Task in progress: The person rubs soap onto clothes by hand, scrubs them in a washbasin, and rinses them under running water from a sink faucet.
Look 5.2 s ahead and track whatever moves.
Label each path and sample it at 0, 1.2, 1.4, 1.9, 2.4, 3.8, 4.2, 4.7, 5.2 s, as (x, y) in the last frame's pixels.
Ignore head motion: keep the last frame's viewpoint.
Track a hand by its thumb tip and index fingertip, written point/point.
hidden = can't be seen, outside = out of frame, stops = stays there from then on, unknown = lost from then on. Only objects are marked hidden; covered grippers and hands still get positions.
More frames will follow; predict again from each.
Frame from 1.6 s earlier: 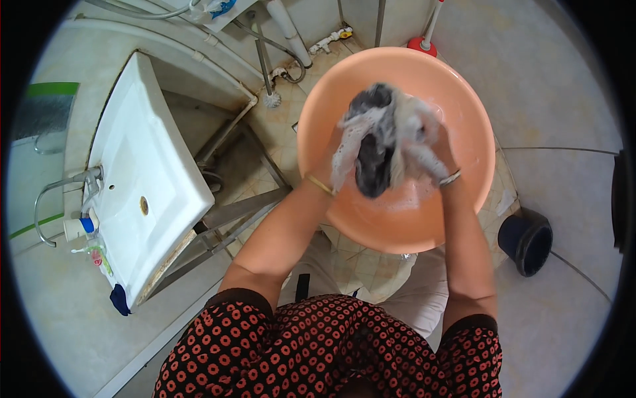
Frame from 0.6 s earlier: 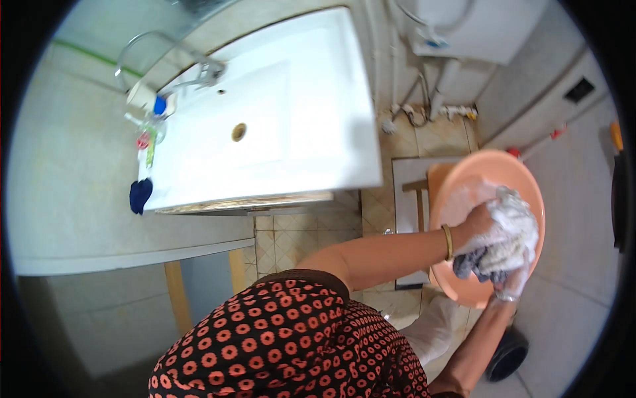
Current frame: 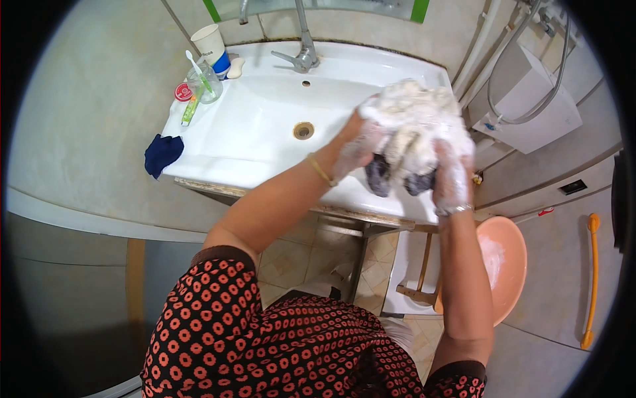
bundle of soapy cream and gray clothes: (409, 134) (328, 159) (299, 152) (324, 134) (311, 133) (330, 151) (299, 149) (288, 149) (329, 149)
left hand: (407, 115)/(415, 94) (309, 134)/(312, 148) (297, 127)/(307, 140) (313, 116)/(320, 122) (277, 115)/(285, 120) (308, 150)/(312, 144) (291, 131)/(301, 134) (284, 119)/(293, 125) (313, 141)/(313, 145)
right hand: (435, 141)/(438, 126) (337, 146)/(353, 142) (299, 139)/(307, 135) (344, 115)/(347, 121) (344, 116)/(356, 107) (355, 138)/(363, 136) (306, 134)/(308, 132) (287, 144)/(291, 144) (347, 142)/(350, 142)

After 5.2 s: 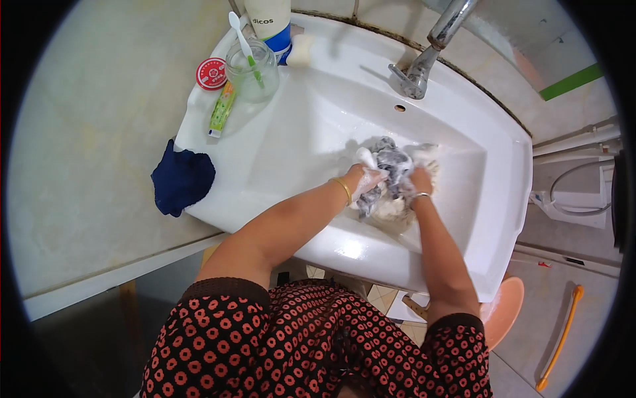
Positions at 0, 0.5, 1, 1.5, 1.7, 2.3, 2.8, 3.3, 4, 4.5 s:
bundle of soapy cream and gray clothes: (392, 179) (438, 143) (344, 104) (410, 142) (369, 116) (415, 136) (350, 147) (384, 188) (333, 173) (385, 180)
left hand: (383, 176)/(379, 176) (408, 144)/(404, 129) (314, 81)/(308, 71) (391, 124)/(383, 116) (354, 85)/(349, 77) (416, 139)/(410, 134) (334, 125)/(341, 130) (361, 188)/(360, 187) (296, 172)/(291, 173) (361, 175)/(369, 171)
right hand: (408, 172)/(410, 169) (466, 132)/(478, 121) (362, 96)/(360, 98) (441, 147)/(444, 144) (398, 109)/(403, 105) (444, 145)/(443, 141) (355, 137)/(357, 129) (405, 213)/(404, 211) (355, 176)/(352, 165) (423, 183)/(421, 170)

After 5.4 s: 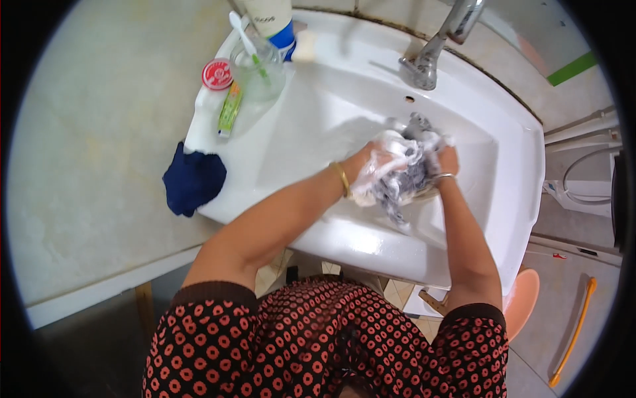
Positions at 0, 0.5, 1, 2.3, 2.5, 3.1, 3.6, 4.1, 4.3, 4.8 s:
bundle of soapy cream and gray clothes: (403, 167) (373, 169) (357, 166) (365, 166) (379, 145) (368, 166) (394, 167) (393, 155) (387, 160) (386, 148)
left hand: (396, 155)/(401, 152) (374, 139)/(387, 140) (369, 132)/(374, 137) (367, 135)/(382, 141) (365, 136)/(374, 129) (371, 175)/(375, 162) (376, 154)/(382, 143) (370, 130)/(393, 123) (390, 142)/(399, 136) (357, 151)/(355, 131)
right hand: (426, 152)/(435, 147) (384, 149)/(386, 138) (369, 161)/(368, 154) (361, 164)/(365, 151) (392, 152)/(393, 141) (380, 147)/(382, 139) (394, 149)/(391, 132) (395, 112)/(395, 116) (378, 129)/(385, 130) (366, 164)/(365, 159)

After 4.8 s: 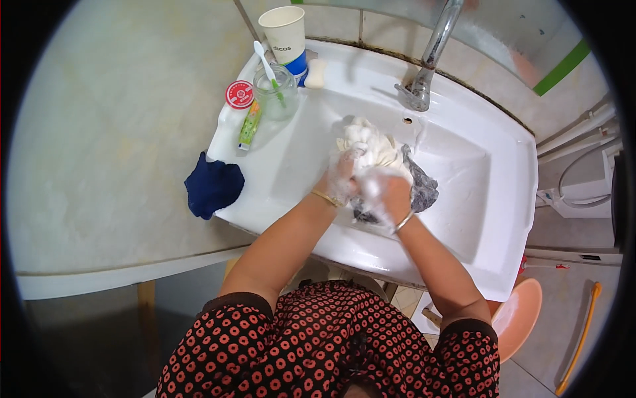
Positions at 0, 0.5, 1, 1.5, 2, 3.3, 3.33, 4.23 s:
bundle of soapy cream and gray clothes: (383, 164) (380, 166) (383, 167) (376, 184) (366, 189) (556, 321) (554, 327) (526, 319)
left hand: (356, 168)/(355, 149) (356, 142)/(375, 135) (372, 150)/(386, 143) (349, 164)/(346, 166) (375, 170)/(382, 168) (570, 312)/(571, 317) (566, 320)/(567, 326) (551, 321)/(546, 326)
right hand: (365, 179)/(365, 175) (391, 138)/(381, 132) (366, 163)/(370, 149) (405, 171)/(411, 164) (377, 156)/(373, 155) (570, 325)/(578, 314) (567, 331)/(575, 321) (512, 332)/(506, 324)

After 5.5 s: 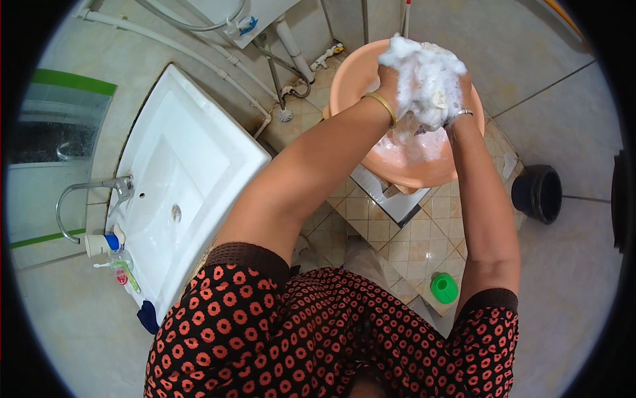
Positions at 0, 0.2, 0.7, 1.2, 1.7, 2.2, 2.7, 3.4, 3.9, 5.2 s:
bundle of soapy cream and gray clothes: (425, 88) (426, 93) (411, 79) (410, 71) (406, 59) (394, 53) (405, 81) (421, 77) (402, 85) (419, 113)
left hand: (410, 49)/(421, 56) (437, 71)/(435, 73) (407, 62)/(430, 72) (407, 32)/(420, 38) (414, 59)/(410, 30) (393, 16)/(413, 11) (393, 56)/(405, 56) (424, 58)/(437, 64) (412, 68)/(417, 68) (421, 117)/(425, 105)
right hand: (419, 68)/(427, 66) (411, 71)/(416, 66) (423, 43)/(419, 39) (413, 80)/(410, 69) (409, 109)/(413, 103) (408, 119)/(410, 117) (428, 89)/(424, 86) (423, 67)/(440, 63) (409, 93)/(418, 87) (434, 96)/(429, 90)

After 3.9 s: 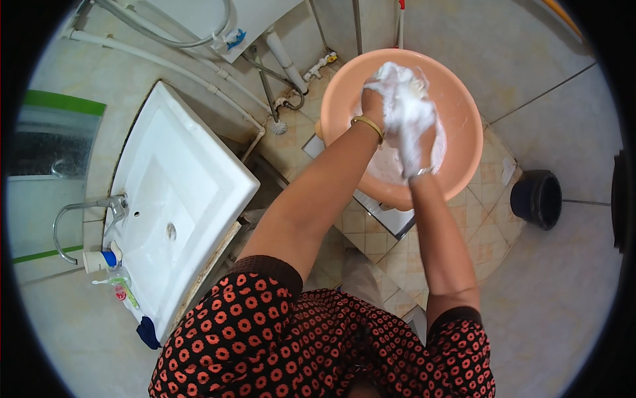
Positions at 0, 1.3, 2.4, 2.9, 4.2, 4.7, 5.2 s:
bundle of soapy cream and gray clothes: (403, 99) (420, 130) (417, 137) (397, 140) (413, 122) (401, 94) (406, 99)
left hand: (413, 82)/(419, 82) (423, 135)/(427, 123) (417, 123)/(428, 132) (408, 123)/(422, 121) (412, 106)/(422, 91) (424, 96)/(420, 88) (398, 80)/(411, 77)
right hand: (410, 109)/(420, 102) (436, 113)/(431, 105) (448, 128)/(441, 117) (425, 127)/(422, 109) (415, 85)/(418, 74) (403, 124)/(411, 93) (403, 131)/(413, 109)

